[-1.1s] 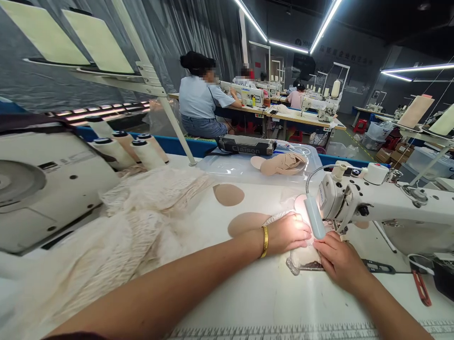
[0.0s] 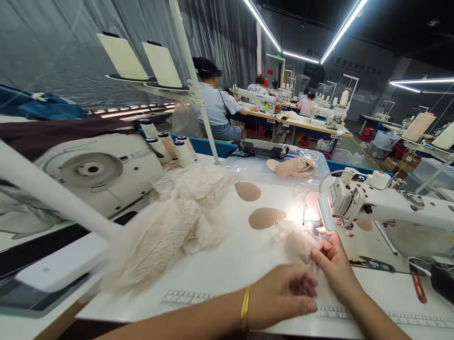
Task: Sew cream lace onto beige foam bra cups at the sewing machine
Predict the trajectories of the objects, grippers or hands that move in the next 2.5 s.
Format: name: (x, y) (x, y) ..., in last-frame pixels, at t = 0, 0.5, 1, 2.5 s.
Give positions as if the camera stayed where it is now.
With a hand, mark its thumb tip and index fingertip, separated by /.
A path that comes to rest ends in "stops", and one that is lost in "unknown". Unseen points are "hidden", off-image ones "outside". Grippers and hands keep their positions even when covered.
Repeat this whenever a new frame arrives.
beige foam cup with cream lace: (298, 244) (301, 283) (306, 257) (316, 251)
left hand: (316, 300)/(317, 284) (303, 281)/(310, 265) (294, 240)/(291, 236) (321, 274)/(328, 268)
right hand: (313, 247)/(315, 233) (321, 256)/(307, 242) (313, 261)/(323, 238) (323, 272)/(326, 244)

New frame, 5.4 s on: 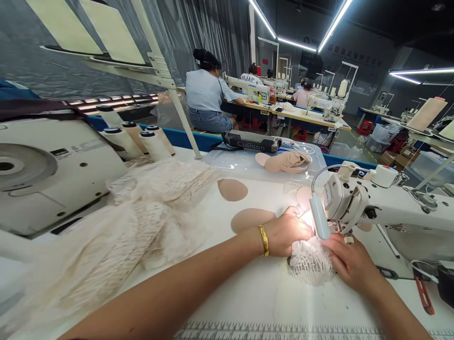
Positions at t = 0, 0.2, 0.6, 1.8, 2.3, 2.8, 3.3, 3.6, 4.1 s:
beige foam cup with cream lace: (311, 257) (310, 259) (313, 255) (310, 246) (310, 242) stops
left hand: (286, 244)/(299, 246) (285, 242)/(294, 247) (291, 248)/(303, 247) (293, 242)/(306, 249) (295, 240)/(305, 246) (294, 240)/(306, 246) (297, 242)/(313, 246) (297, 244)/(308, 244) (307, 260)/(300, 260)
right hand: (335, 250)/(322, 249) (332, 260)/(328, 273) (339, 254)/(328, 259) (325, 249)/(317, 247) (326, 248)/(318, 244) (333, 242)/(325, 242) (332, 244)/(327, 241) (334, 244)/(329, 240) (324, 259)/(318, 263)

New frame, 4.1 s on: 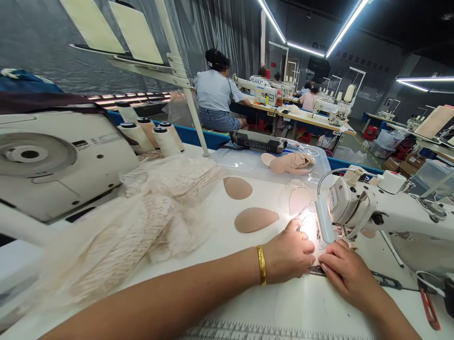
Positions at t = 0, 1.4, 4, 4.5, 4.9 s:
beige foam cup with cream lace: (316, 246) (302, 235) (251, 262) hidden hidden
black scissors: (386, 280) (386, 280) (386, 280) (373, 280) (299, 287)
left hand: (309, 263)/(302, 263) (310, 243)/(307, 250) (253, 246)/(252, 249) unknown
right hand: (326, 264)/(320, 267) (327, 251)/(326, 256) (292, 293)/(285, 278) (370, 273)/(364, 278) (302, 280)/(302, 285)

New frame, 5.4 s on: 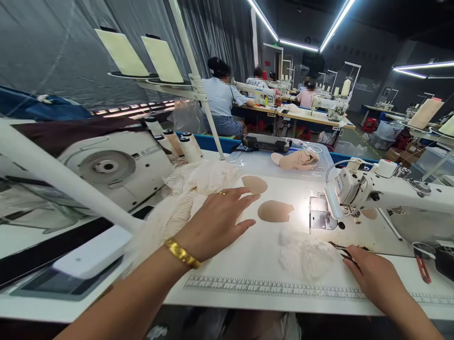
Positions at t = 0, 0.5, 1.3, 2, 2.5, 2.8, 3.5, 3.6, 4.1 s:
beige foam bra cup: (275, 211) (275, 211) (279, 215) (302, 236) (314, 241) (308, 229) (319, 227) stops
cream lace piece: (308, 259) (312, 263) (303, 255) (310, 254) (311, 250) (304, 227) (301, 218) stops
black scissors: (345, 252) (377, 251) stops
left hand: (253, 220)/(262, 201) (304, 250)/(303, 256) (269, 221)/(279, 218) (297, 221)/(294, 228) (301, 246)/(301, 243) (298, 236)/(296, 234) (311, 231)/(309, 238) (312, 231)/(310, 238) (318, 233)/(312, 238)
right hand: (349, 259)/(350, 262) (330, 279)/(330, 241) (317, 229)/(319, 240) (327, 222)/(318, 234) (328, 241)/(320, 241) (321, 235)/(314, 239) (333, 237)/(322, 236) stops

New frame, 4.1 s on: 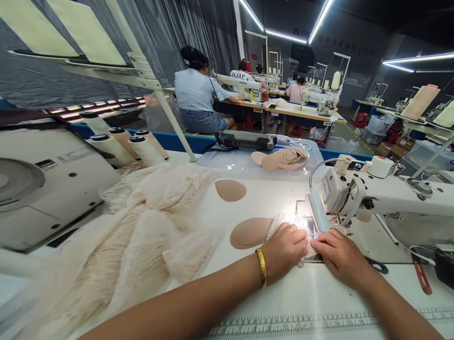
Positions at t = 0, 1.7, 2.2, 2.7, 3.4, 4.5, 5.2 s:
beige foam bra cup: (306, 244) (308, 240) (308, 239) (307, 239) (305, 226) (296, 285) (305, 275)
cream lace piece: (289, 227) (299, 218) (297, 216) (297, 215) (296, 212) (291, 269) (299, 262)
left hand: (306, 246)/(300, 252) (310, 238)/(308, 234) (312, 237)/(307, 234) (312, 235)/(307, 234) (306, 228)/(309, 228) (294, 278)/(302, 253) (301, 252)/(305, 246)
right hand: (324, 249)/(310, 245) (325, 241)/(314, 237) (326, 241)/(315, 239) (328, 244)/(317, 241) (326, 241)/(317, 238) (318, 278)/(320, 238) (311, 275)/(327, 240)

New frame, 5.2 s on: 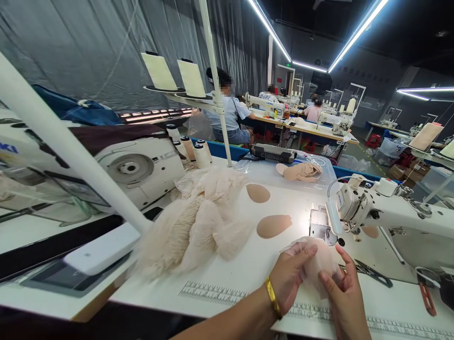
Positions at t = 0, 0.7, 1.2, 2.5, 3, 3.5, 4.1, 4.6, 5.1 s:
beige foam bra cup: (319, 264) (324, 264) (329, 260) (326, 253) (324, 246) (324, 246) (322, 244) (323, 248) (322, 238)
cream lace piece: (314, 257) (322, 290) (334, 284) (328, 268) (326, 256) (327, 254) (320, 237) (322, 238) (319, 231)
left hand: (318, 244)/(319, 244) (308, 268)/(312, 277) (316, 265)/(318, 273) (300, 249)/(306, 251) unknown
right hand: (323, 268)/(337, 246) (335, 247)/(327, 254) (338, 249)/(328, 251) (341, 250)/(332, 256) (347, 242)/(337, 239) (347, 240)/(338, 235) (332, 251)/(329, 254) (347, 249)/(342, 257) (336, 246)/(328, 241)

